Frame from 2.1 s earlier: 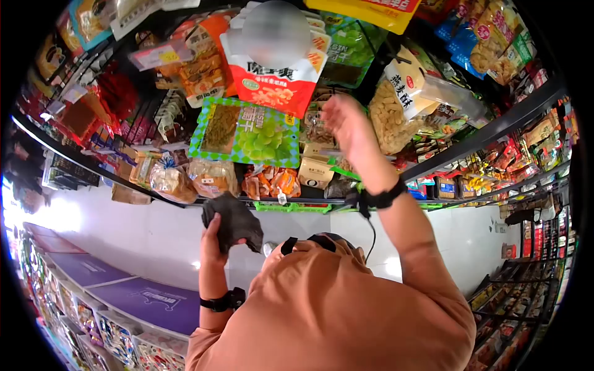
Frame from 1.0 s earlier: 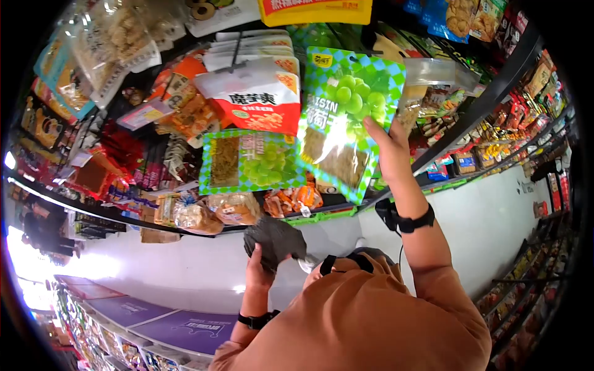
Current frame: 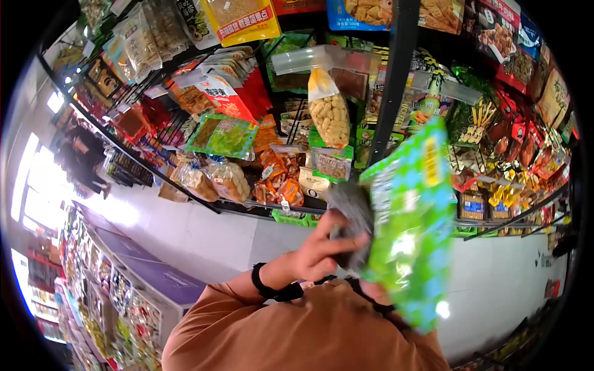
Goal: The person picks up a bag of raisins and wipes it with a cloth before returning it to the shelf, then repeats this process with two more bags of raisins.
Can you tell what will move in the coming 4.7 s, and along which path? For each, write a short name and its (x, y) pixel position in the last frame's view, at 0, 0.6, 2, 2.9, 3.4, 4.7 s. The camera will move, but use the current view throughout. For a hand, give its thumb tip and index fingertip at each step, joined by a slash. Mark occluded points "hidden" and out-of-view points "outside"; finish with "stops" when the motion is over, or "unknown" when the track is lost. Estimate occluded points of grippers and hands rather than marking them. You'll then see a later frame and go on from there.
gray cleaning cloth: (353, 221) (386, 226) (212, 158) (381, 241) (469, 298) (193, 159)
green checkered raisin bag: (408, 223) (441, 242) (199, 141) (395, 273) hidden (202, 150)
left hand: (331, 262)/(357, 233) (377, 216)/(383, 178) (208, 167)/(222, 132) (378, 236)/(389, 194) (455, 314)/(484, 280) (187, 189)/(201, 148)
right hand: (355, 295)/(367, 221) (440, 293)/(396, 225) (208, 206)/(222, 154) (369, 306)/(393, 238) unknown

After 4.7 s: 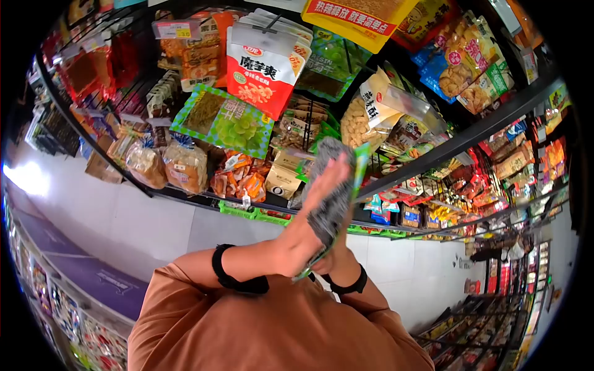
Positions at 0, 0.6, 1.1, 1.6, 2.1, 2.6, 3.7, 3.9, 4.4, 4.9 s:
gray cleaning cloth: (332, 193) (338, 232) (389, 282) (447, 285) (425, 266) (368, 221) (406, 223) (421, 234) (393, 254) (360, 277)
green checkered raisin bag: (355, 185) (356, 194) (398, 294) (439, 296) (421, 290) (351, 173) (423, 239) (429, 258) (411, 279) (362, 222)
left hand: (332, 239)/(352, 182) (346, 283)/(358, 230) (394, 284)/(399, 275) (446, 301)/(451, 275) (426, 285)/(431, 252) (364, 270)/(381, 216) (415, 242)/(411, 227) (427, 251)/(423, 235) (401, 266)/(399, 236) (364, 312)/(377, 270)
right hand: (308, 259)/(341, 182) (330, 237)/(333, 194) (409, 288)/(412, 255) (433, 311)/(431, 287) (423, 306)/(419, 268) (338, 242)/(349, 200) (419, 277)/(445, 236) (418, 290)/(447, 246) (413, 309)/(441, 251) (363, 224)/(348, 206)

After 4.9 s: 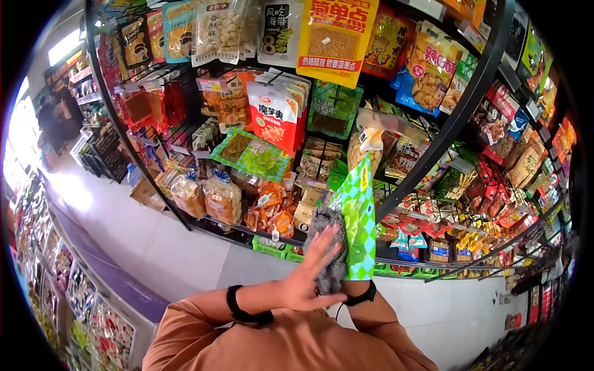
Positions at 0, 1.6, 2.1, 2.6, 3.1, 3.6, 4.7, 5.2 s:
gray cleaning cloth: (329, 249) hidden (401, 270) (341, 247) (272, 291) (251, 308) (162, 236) (183, 233)
green checkered raisin bag: (355, 227) (383, 275) (406, 252) (381, 248) (231, 238) (293, 243) (254, 151) (255, 150)
left hand: (340, 292)/(339, 238) (401, 268)/(402, 260) (409, 280)/(405, 248) (350, 249)/(346, 235) (239, 236)/(259, 225) (249, 276)/(266, 269) (156, 223)/(166, 221) (179, 221)/(188, 222)
right hand: (355, 228)/(342, 214) (419, 279)/(420, 247) (416, 249)/(394, 232) (409, 248)/(381, 220) (254, 255)/(257, 223) (293, 276)/(327, 243) (252, 148)/(249, 147) (238, 173)/(236, 188)

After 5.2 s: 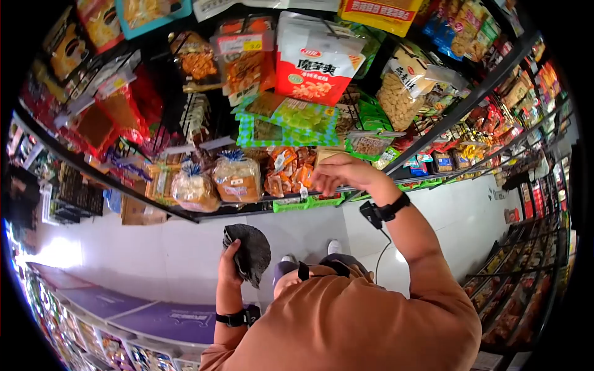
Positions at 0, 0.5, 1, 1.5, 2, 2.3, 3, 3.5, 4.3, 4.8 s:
gray cleaning cloth: (249, 250) (265, 245) (298, 237) (291, 239) (329, 199) (367, 190) (430, 212) (464, 225) (435, 211) (408, 200)
green checkered raisin bag: (368, 46) (368, 46) (346, 54) (391, 90) (425, 180) (375, 228) (484, 220) (493, 213) (384, 222) (439, 196)
left hand: (238, 239)/(244, 233) (250, 234)/(254, 226) (279, 233)/(281, 220) (274, 231)/(277, 220) (324, 191)/(334, 182) (354, 200)/(366, 195) (468, 218)/(464, 200) (469, 236)/(462, 217) (380, 213)/(370, 184) (418, 225)/(417, 202)
right hand: (320, 157)/(316, 174) (370, 58)/(381, 58) (356, 53)/(360, 58) (398, 80)/(396, 84) (438, 200)/(438, 183) (400, 274)/(409, 224) (480, 264)/(491, 215) (499, 238)/(493, 196) (408, 254)/(400, 192) (441, 211)/(441, 171)

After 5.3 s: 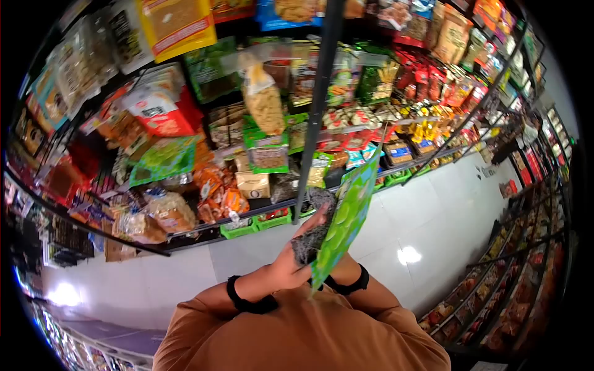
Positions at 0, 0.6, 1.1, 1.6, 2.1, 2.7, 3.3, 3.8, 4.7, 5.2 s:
gray cleaning cloth: (314, 229) (357, 227) (255, 190) (183, 217) (253, 221) (344, 211) (342, 218) (293, 225) (129, 253) (134, 244)
green checkered raisin bag: (349, 213) (375, 192) (286, 226) (228, 229) (289, 193) (362, 238) (352, 254) (298, 210) (156, 234) (125, 227)
left hand: (325, 259)/(331, 222) (368, 264)/(376, 231) (265, 219)/(269, 187) (189, 254)/(193, 201) (265, 258)/(266, 215) (354, 226)/(360, 202) (343, 248)/(344, 216) (308, 264)/(319, 229) (136, 257)/(136, 232) (131, 257)/(146, 231)
right hand: (347, 232)/(366, 181) (324, 242)/(324, 216) (287, 246)/(277, 190) (227, 229)/(221, 203) (270, 234)/(275, 195) (369, 257)/(378, 212) (346, 257)/(363, 202) (299, 240)/(287, 199) (171, 216)/(176, 192) (129, 254)/(126, 210)

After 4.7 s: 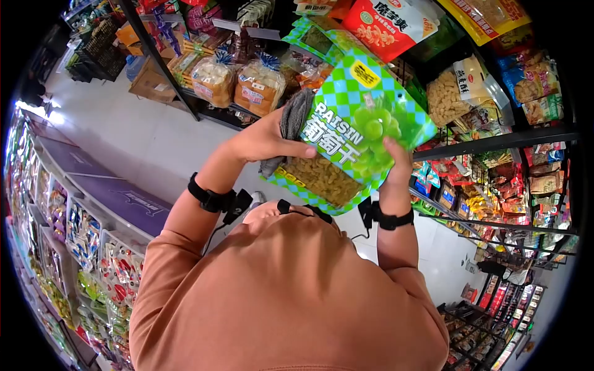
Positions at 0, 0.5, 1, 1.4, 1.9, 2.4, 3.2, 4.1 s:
gray cleaning cloth: (291, 125) (339, 132) (461, 161) (471, 196) (427, 135) (399, 163) (419, 181) hidden
green checkered raisin bag: (351, 134) (364, 115) (436, 170) (453, 180) (422, 201) (412, 124) (446, 184) (454, 202)
left hand: (316, 144)/(323, 109) (345, 151)/(357, 127) (459, 187)/(460, 161) (464, 228)/(474, 205) (433, 171)/(419, 139) (406, 207)/(425, 174) (415, 220)/(436, 195) (455, 210)/(454, 216)
right hand: (385, 135)/(390, 113) (364, 153)/(372, 91) (455, 190)/(460, 153) (474, 199)/(464, 172) (449, 230)/(455, 175) (413, 167)/(380, 134) (449, 197)/(427, 160) (447, 246)/(464, 229)

